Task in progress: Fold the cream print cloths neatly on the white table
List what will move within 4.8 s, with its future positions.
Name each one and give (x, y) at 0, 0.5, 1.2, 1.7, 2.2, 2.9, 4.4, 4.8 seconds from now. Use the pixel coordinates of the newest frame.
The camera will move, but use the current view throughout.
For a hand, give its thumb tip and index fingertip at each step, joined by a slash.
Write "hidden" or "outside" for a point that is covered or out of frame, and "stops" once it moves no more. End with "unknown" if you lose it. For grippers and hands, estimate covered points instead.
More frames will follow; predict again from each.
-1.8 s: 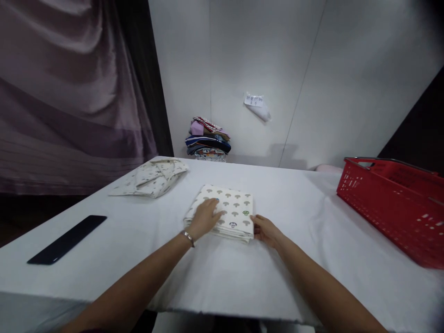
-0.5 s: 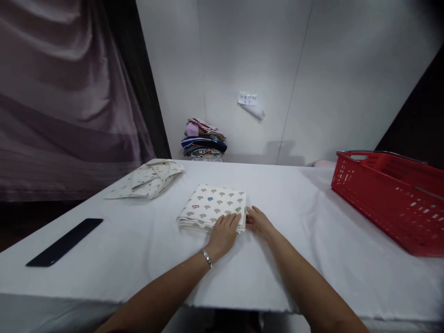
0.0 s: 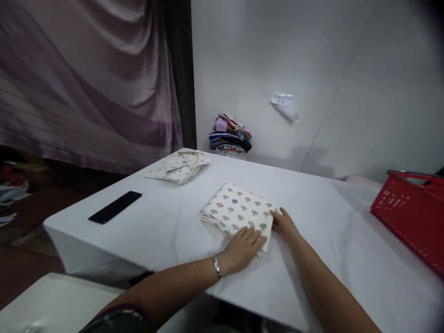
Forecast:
left hand: (253, 249)/(265, 239) (214, 214)/(214, 206) (205, 212)/(204, 216) (209, 209)/(206, 211) (230, 210)/(225, 199) (230, 211)/(227, 200) (231, 214)/(231, 205) (236, 237)/(240, 226)
right hand: (270, 211)/(280, 208) (260, 217)/(263, 205) (240, 245)/(238, 227) unknown

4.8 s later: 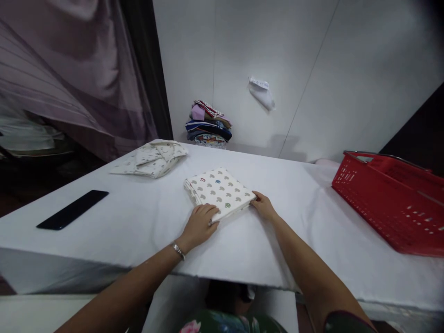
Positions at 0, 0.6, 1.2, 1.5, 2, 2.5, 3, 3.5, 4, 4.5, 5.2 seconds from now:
left hand: (217, 222)/(221, 212) (217, 229)/(221, 215) (207, 224)/(210, 216) (195, 197)/(196, 200) (201, 193)/(197, 198) (196, 197)/(195, 199) (195, 188)/(192, 193) stops
right hand: (251, 201)/(251, 192) (253, 201)/(250, 194) (255, 201)/(254, 193) (216, 209)/(216, 208) (208, 211)/(209, 214) (204, 216)/(206, 215) (206, 213)/(207, 213) (207, 211)/(207, 213) (205, 213)/(204, 214) (204, 215)/(206, 212) (204, 215)/(205, 216)

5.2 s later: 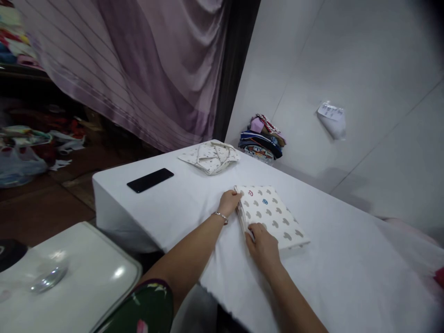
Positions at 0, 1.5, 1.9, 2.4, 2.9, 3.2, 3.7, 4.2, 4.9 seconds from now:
left hand: (241, 195)/(239, 200) (239, 187)/(237, 193) (239, 187)/(237, 193) (239, 187)/(236, 193) (237, 187)/(234, 189) (240, 197)/(243, 197) (241, 205)/(247, 205) (241, 206)/(245, 207) (243, 199)/(238, 202)

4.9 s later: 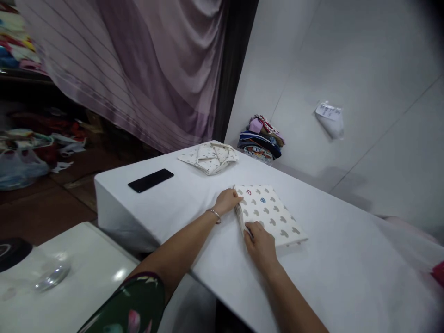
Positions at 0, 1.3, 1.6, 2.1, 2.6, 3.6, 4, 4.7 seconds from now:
folded cream print cloth: (268, 216) (267, 213) (267, 213) (267, 214) (264, 216) (262, 217) (264, 217) (260, 221)
left hand: (241, 198)/(237, 201) (236, 188)/(233, 191) (235, 187)/(233, 191) (255, 204)/(257, 196) (250, 209)/(251, 202) (249, 210)/(250, 200) (249, 209)/(241, 193) unknown
right hand: (248, 231)/(245, 227) (248, 233)/(244, 225) (248, 233)/(243, 228) (248, 233)/(243, 229) (271, 224)/(265, 223) (273, 218)/(276, 208) (255, 221)/(257, 210) (256, 195)/(260, 189)

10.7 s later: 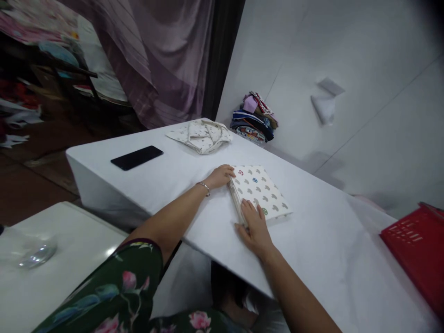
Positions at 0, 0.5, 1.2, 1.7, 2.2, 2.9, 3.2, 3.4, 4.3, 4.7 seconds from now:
folded cream print cloth: (258, 194) (259, 193) (261, 195) (261, 193) (262, 194) (262, 193) (256, 193) (256, 193) (269, 221) (267, 221)
left hand: (226, 178)/(235, 178) (239, 216)/(248, 208) (247, 218)/(249, 217) (248, 225)/(247, 225) (246, 224)/(243, 226) (249, 222)/(246, 225) (250, 217)/(242, 226) (247, 213)/(239, 216) (239, 213)/(245, 195) (258, 218)/(250, 199)
right hand: (241, 224)/(241, 204) (260, 223)/(253, 214) (252, 222)/(249, 216) (254, 220)/(250, 215) (251, 226)/(246, 219) (267, 212)/(262, 208) (280, 201)/(280, 196) (280, 199)/(281, 197) (294, 243)/(298, 225) (276, 214)/(280, 203)

